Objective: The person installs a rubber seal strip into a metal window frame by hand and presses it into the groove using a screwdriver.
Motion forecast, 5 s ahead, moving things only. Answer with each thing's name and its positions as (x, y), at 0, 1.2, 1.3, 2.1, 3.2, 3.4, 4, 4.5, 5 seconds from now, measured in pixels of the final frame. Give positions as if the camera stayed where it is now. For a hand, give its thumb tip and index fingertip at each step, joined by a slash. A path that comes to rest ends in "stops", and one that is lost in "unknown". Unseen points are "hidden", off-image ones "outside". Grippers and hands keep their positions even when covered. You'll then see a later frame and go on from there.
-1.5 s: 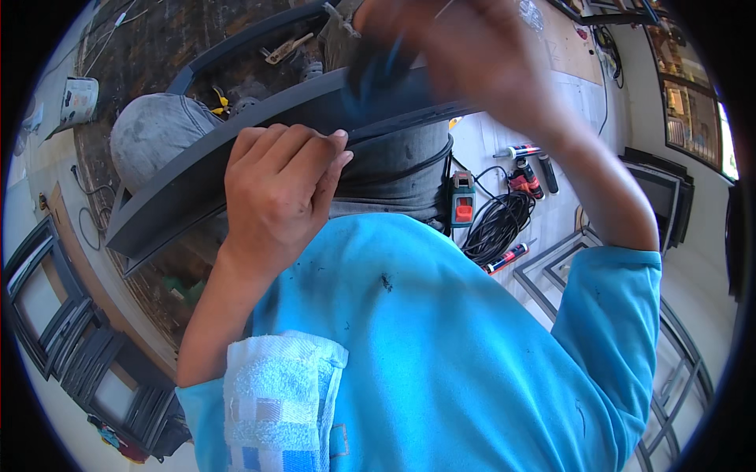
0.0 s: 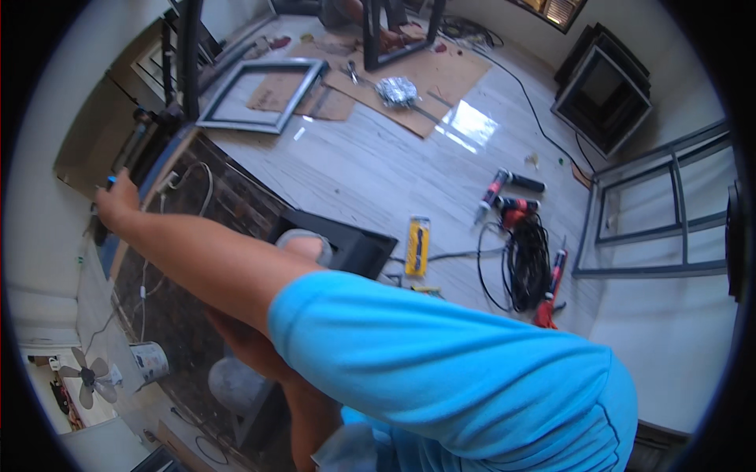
blue and black flathead screwdriver: (112, 183) (96, 207) (94, 212) (98, 222) (98, 232) (98, 235) (103, 234) (125, 229) (181, 289)
dark gray metal window frame: (337, 265) (349, 272) (348, 272) (349, 276) (345, 283) (351, 279) (350, 280) (301, 371) (301, 371)
left hand: (243, 251)/(240, 242) (124, 222)/(122, 222) (120, 222)/(119, 222) (124, 238)/(111, 242) (174, 281)/(150, 279) (182, 285)/(166, 273) (202, 319)/(226, 284) (203, 389)/(226, 367) (251, 384)/(247, 370)
right hand: (108, 193)/(122, 179) (91, 216)/(104, 196) (90, 219)/(103, 198) (97, 235)/(104, 213) (98, 248)/(107, 225) (98, 247)/(105, 224) (103, 246)/(109, 226) (131, 253)/(135, 234) (193, 312)/(192, 301)

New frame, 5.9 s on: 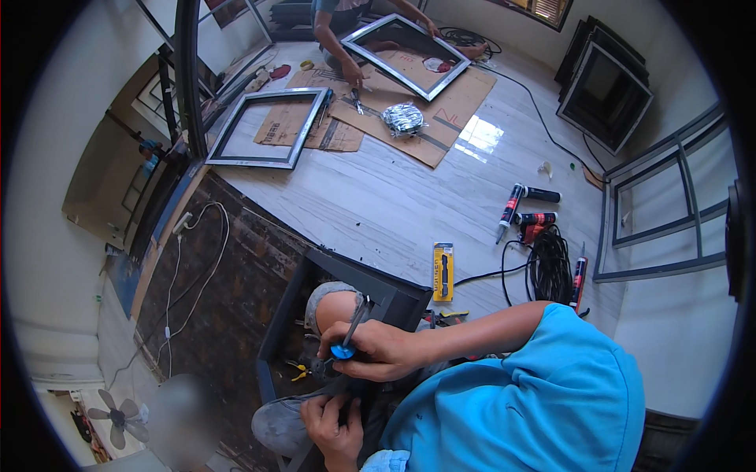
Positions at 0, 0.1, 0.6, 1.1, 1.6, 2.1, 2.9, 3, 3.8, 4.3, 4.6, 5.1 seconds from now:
blue and black flathead screwdriver: (344, 349) (347, 345) (390, 311) (400, 371) (400, 369) (392, 355) (342, 372) (344, 367) (343, 363) (338, 386) (342, 356) (332, 362)
dark gray metal window frame: (366, 330) (370, 329) (349, 391) (347, 398) (345, 389) (345, 393) stops
black rubber seal strip: (416, 370) (415, 371) (411, 376) (383, 381) (388, 364) (427, 376) (430, 371) (429, 372) stops
left hand: (356, 402)/(345, 396) (359, 402)/(346, 398) (373, 421)/(364, 415) (362, 415)/(359, 410) (374, 398)/(369, 387) (382, 389)/(378, 386) (384, 387)/(377, 391) (384, 390)/(377, 394) (380, 391)/(375, 394) (378, 397)/(375, 396) (376, 400)/(373, 396) (375, 404)/(374, 399)
right hand: (340, 368)/(324, 352) (342, 365)/(326, 348) (383, 326)/(366, 308) (400, 375)/(383, 371) (401, 376)/(382, 370) (386, 368)/(374, 363) (319, 364)/(309, 345) (329, 368)/(320, 352) (345, 367)/(326, 355) (364, 378)/(330, 374) (348, 369)/(318, 352) (336, 374)/(316, 360)

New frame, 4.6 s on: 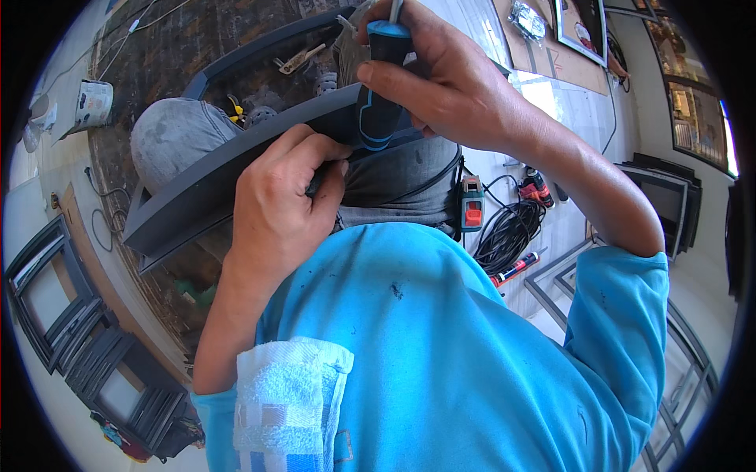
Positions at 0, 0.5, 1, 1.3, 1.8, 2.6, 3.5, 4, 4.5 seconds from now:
blue and black flathead screwdriver: (387, 47) (387, 30) (391, 49) (408, 50) (402, 35) (382, 46) (389, 64) (368, 67) (410, 69)
dark gray metal window frame: (314, 116) (312, 116) (312, 118) (316, 116) (311, 118) (314, 118) (305, 125) stops
left hand: (337, 165)/(341, 153) (332, 168)/(339, 158) (350, 165)/(353, 154) (352, 165)/(358, 157) (354, 167)/(350, 160) (324, 179)/(335, 167) (330, 183)/(339, 174) (327, 181)/(327, 172) (335, 180)/(338, 168)
right hand: (376, 71)/(359, 18) (372, 49)/(360, 12) (381, 66)/(359, 15) (394, 59)/(389, 20) (435, 51)/(408, 11) (358, 64)/(340, 16) (375, 76)/(361, 26) (356, 87)/(346, 36) (402, 94)/(379, 33)

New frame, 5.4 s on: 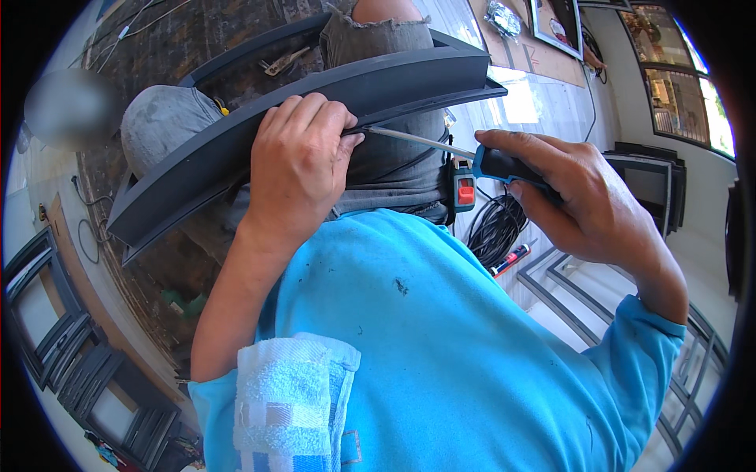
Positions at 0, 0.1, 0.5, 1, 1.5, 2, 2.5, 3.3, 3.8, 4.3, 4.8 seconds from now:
blue and black flathead screwdriver: (482, 160) (479, 158) (473, 139) (560, 8) (455, 36) (379, 122) (362, 123) (467, 148) (469, 146) (507, 70) (371, 30)
black rubber seal strip: (396, 171) (395, 171) (395, 168) (401, 168) (399, 165) (338, 172) (365, 181) (389, 171) (386, 173) (388, 170) (398, 165)
left hand: (354, 134)/(346, 125) (353, 134)/(346, 123) (351, 134)/(346, 123) (351, 133)/(353, 124) (351, 136)/(368, 118) (278, 155)/(283, 136) (323, 141)/(328, 130) (335, 143)/(333, 134) (333, 142)/(331, 133) (333, 142)/(336, 133) (331, 144)/(328, 137)
right hand: (524, 179)/(484, 137) (523, 174)/(483, 134) (526, 153)/(480, 112) (600, 69)/(571, 22) (473, 53)/(443, 33) (391, 129)/(371, 104) (374, 129)/(351, 109) (503, 159)/(449, 130) (508, 156)/(451, 126) (537, 84)/(497, 28) (355, 12)/outside

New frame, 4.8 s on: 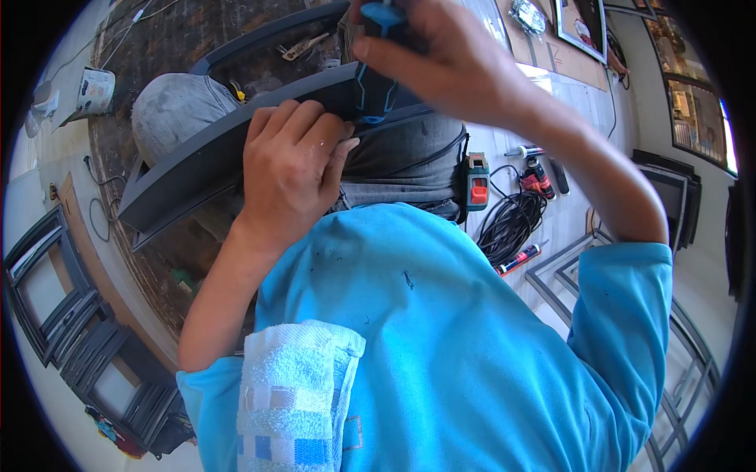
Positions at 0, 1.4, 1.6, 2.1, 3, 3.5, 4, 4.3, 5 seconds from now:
blue and black flathead screwdriver: (380, 29) (351, 32) (343, 35) (327, 38) (327, 42) (341, 38) (321, 29) (301, 48) (329, 40)
dark gray metal window frame: (315, 94) (302, 106) (295, 111) (297, 107) (300, 111) (309, 109) (306, 112) (297, 119) (301, 112)
black rubber seal strip: (408, 168) (385, 171) (381, 173) (384, 170) (385, 168) (389, 161) (387, 166) (379, 169) (387, 168)
left hand: (340, 142)/(337, 136) (286, 163)/(305, 143) (305, 156)/(319, 138) (301, 159)/(319, 141) (316, 157)/(323, 148) (303, 157)/(309, 150) (281, 172)/(304, 152) (282, 173)/(305, 153) (311, 159)/(321, 143)
right hand: (363, 10)/outside (339, 26)/outside (327, 58)/(308, 26) (325, 48)/(317, 24) outside (338, 66)/(327, 45) (293, 5)/outside (301, 68)/(298, 41) (322, 68)/(312, 39)

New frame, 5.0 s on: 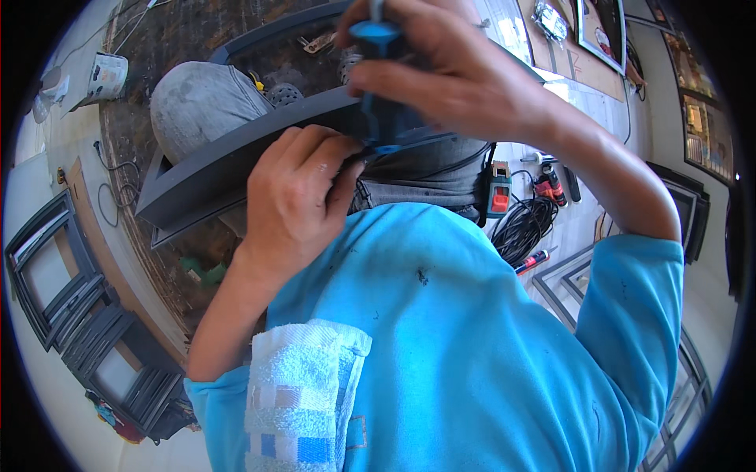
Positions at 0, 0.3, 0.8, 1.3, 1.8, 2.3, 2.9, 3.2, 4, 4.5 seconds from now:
blue and black flathead screwdriver: (376, 45) (509, 172) (484, 187) (405, 163) (536, 137) (527, 118) (522, 107) (457, 124) (376, 138) (495, 158)
dark gray metal window frame: (334, 113) (328, 112) (321, 109) (329, 110) (327, 105) (342, 104) (359, 99) (336, 122) (325, 116) (308, 123)
black rubber seal strip: (419, 176) (416, 179) (412, 184) (416, 179) (424, 177) (433, 176) (442, 171) (351, 175) (366, 189) (399, 194)
left hand: (343, 161)/(355, 146) (363, 163)/(361, 149) (360, 157)/(356, 141) (363, 155)/(360, 146) (359, 162)/(367, 147) (385, 156)/(396, 141) (392, 164)/(407, 136) (272, 200)/(265, 176) (322, 170)/(333, 152) (338, 170)/(344, 156)
right hand: (369, 74)/(356, 40) (529, 193)/(502, 149) (510, 203)/(462, 167) (509, 175)/(431, 148) (570, 162)/(515, 114) (543, 137)/(510, 97) (536, 132)/(505, 93) (467, 147)/(448, 114) (391, 152)/(361, 128) (531, 199)/(473, 136)

